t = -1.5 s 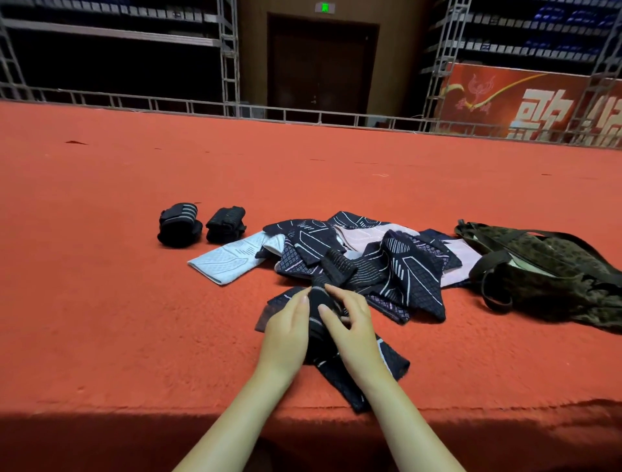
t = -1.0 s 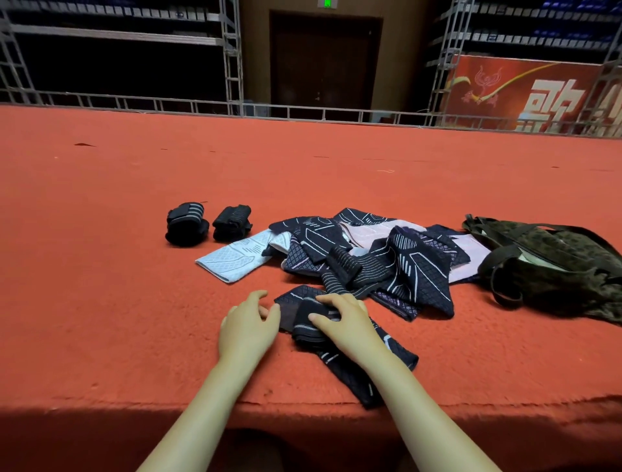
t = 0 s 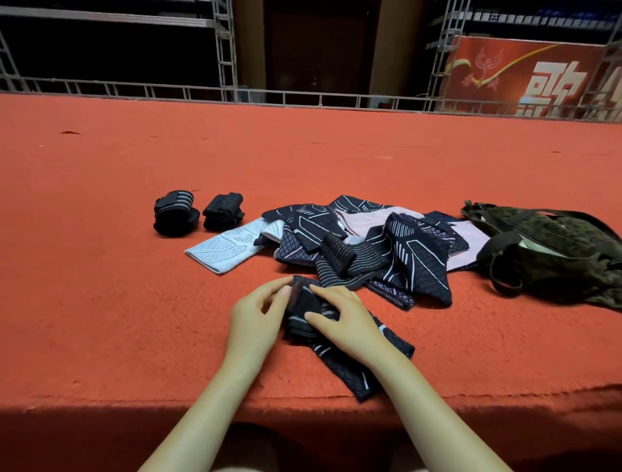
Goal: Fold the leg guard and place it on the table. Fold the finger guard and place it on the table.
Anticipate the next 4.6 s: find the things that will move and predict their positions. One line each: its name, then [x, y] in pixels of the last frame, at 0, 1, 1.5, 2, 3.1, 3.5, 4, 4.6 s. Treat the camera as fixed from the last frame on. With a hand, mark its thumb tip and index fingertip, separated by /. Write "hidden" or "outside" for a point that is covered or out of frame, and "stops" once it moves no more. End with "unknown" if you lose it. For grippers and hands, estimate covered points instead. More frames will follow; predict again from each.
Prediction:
black wrap with thick grey stripes: [303, 311] [315, 314] [276, 285] [210, 185] [221, 196] stops
black pinstriped elastic wrap: [346, 259] [346, 259] [346, 259] [346, 259] [336, 268] [317, 244] [306, 242] [303, 242]
left hand: [287, 288]/[295, 278] [307, 307]/[309, 289] [267, 277]/[269, 256] [204, 183]/[198, 175] [284, 226]/[291, 216] [294, 235]/[305, 224] [293, 234]/[299, 226] [295, 232]/[299, 215]
right hand: [308, 310]/[308, 283] [332, 299]/[333, 288] [298, 284]/[298, 257] [291, 268]/[298, 247] [330, 250]/[340, 240] [326, 225]/[320, 222] [311, 232]/[309, 217] [316, 223]/[302, 221]

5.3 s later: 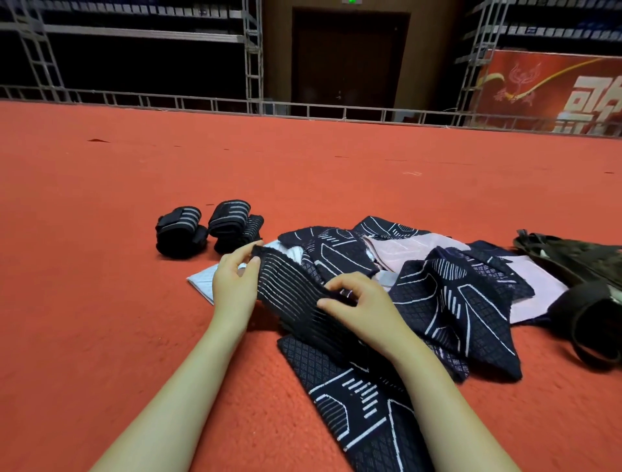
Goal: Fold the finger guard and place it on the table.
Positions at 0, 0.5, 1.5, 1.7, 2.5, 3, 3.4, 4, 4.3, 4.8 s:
black pinstriped elastic wrap: [296, 295] [289, 294] [301, 297] [331, 297] [363, 317] [290, 313] [293, 314] [307, 313] [308, 315] [363, 305]
left hand: [259, 256]/[266, 237] [225, 255]/[232, 236] [251, 256]/[264, 250] [280, 270]/[293, 269] [287, 298]/[286, 277] [356, 315]/[361, 307] [371, 302]/[365, 304] [377, 304]/[387, 290] [366, 285]/[369, 277] [359, 296]/[365, 271]
right hand: [319, 301]/[320, 292] [321, 301]/[312, 286] [332, 297]/[328, 293] [382, 268]/[378, 259] [453, 307]/[455, 303] [382, 313]/[372, 309] [390, 317]/[401, 290] [402, 307]/[405, 274] [388, 311]/[371, 298] [375, 304]/[369, 291]

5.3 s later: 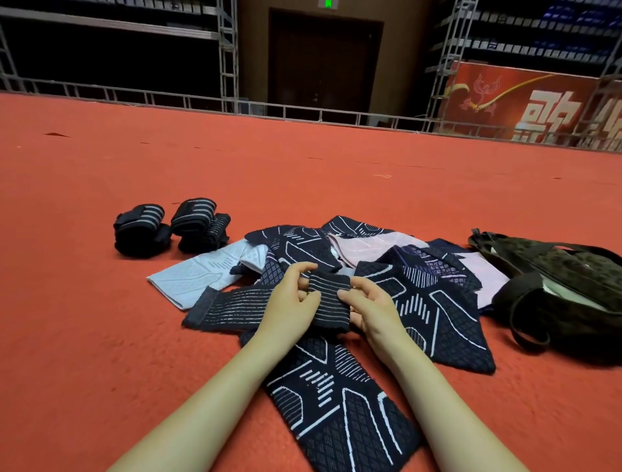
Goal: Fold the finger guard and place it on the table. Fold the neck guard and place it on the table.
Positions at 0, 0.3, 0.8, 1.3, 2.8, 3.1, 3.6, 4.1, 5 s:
black pinstriped elastic wrap: [326, 300] [336, 302] [322, 296] [321, 294] [299, 308] [302, 306] [310, 308] [307, 297] [153, 210]
left hand: [316, 290]/[321, 264] [320, 293]/[330, 277] [316, 281]/[318, 263] [306, 284]/[315, 263] [267, 286]/[261, 276] [278, 286]/[273, 264] [295, 292]/[302, 287] [301, 291]/[299, 259] [136, 200]/[128, 182]
right hand: [336, 293]/[335, 282] [351, 287]/[350, 271] [339, 296]/[328, 282] [333, 298]/[332, 278] [305, 312]/[317, 278] [311, 310]/[319, 285] [317, 305]/[324, 289] [322, 301]/[324, 275] [270, 279]/[277, 265]

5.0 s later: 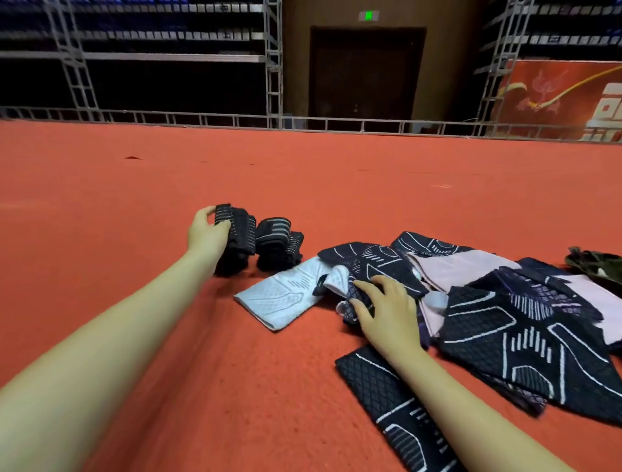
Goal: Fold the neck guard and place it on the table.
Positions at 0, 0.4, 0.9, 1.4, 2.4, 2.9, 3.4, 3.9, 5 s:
black patterned knee sleeve: [400, 411] [400, 411] [400, 411] [406, 406] [402, 370] [416, 375] [395, 384] [406, 382] [404, 386]
left hand: [225, 222]/[217, 206] [222, 221]/[223, 216] [256, 238]/[261, 226] [392, 375]/[382, 330] [359, 349]/[362, 315] [354, 361]/[367, 340] [374, 364]/[380, 337] [407, 383]/[411, 350] [397, 367]/[392, 319]
right hand: [354, 302]/[357, 287] [352, 299]/[355, 277] [358, 302]/[360, 288] [462, 439]/[473, 395] [499, 375]/[506, 344] [519, 393]/[510, 351] [453, 403]/[429, 384] [435, 404]/[425, 360] [434, 380]/[418, 356]

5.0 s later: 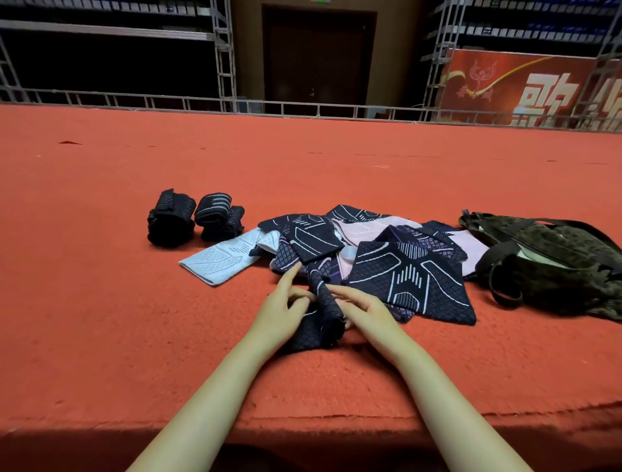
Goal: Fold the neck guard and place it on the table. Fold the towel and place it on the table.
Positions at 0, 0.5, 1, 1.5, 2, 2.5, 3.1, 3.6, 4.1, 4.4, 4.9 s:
black patterned knee sleeve: [319, 316] [296, 317] [292, 307] [137, 258] stops
light blue-grey knee sleeve: [223, 257] [223, 257] [223, 257] [223, 257] [216, 254] [254, 257] [300, 311] [300, 310] [282, 317] [277, 316] [285, 315]
left hand: [308, 299]/[305, 263] [277, 290]/[282, 280] [277, 292]/[276, 271] [113, 251]/[108, 237] [127, 254]/[111, 239] [234, 242]/[238, 222] [277, 303]/[274, 286] [275, 295]/[283, 288] [277, 296]/[283, 286] [267, 293]/[279, 283] [276, 297]/[284, 290]
right hand: [332, 303]/[321, 287] [295, 323]/[306, 313] [306, 304]/[297, 287] [196, 280]/[210, 264] [218, 262]/[214, 259] [292, 203]/[282, 190] [362, 298]/[355, 294] [354, 292]/[350, 281] [301, 304]/[299, 308] [294, 312]/[294, 319] [305, 317]/[295, 296]

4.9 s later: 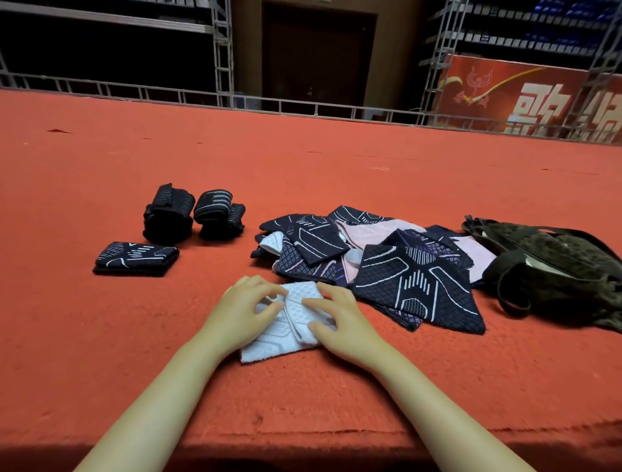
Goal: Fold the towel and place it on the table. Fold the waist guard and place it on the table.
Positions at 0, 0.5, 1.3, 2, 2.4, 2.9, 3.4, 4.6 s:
light blue-grey knee sleeve: [290, 320] [297, 317] [281, 309] [273, 309] [275, 296] [264, 283] [145, 232] [145, 252]
left hand: [282, 302]/[289, 295] [292, 321]/[291, 296] [280, 275]/[287, 261] [264, 272]/[266, 260] [259, 269]/[265, 254] [233, 275]/[238, 253] [118, 224]/[116, 204] [280, 262]/[281, 254]
right hand: [311, 324]/[300, 301] [317, 302]/[313, 275] [292, 314]/[283, 293] [286, 302]/[284, 268] [287, 295]/[287, 271] [289, 287]/[288, 271] [179, 239]/[178, 224] [309, 271]/[319, 247]

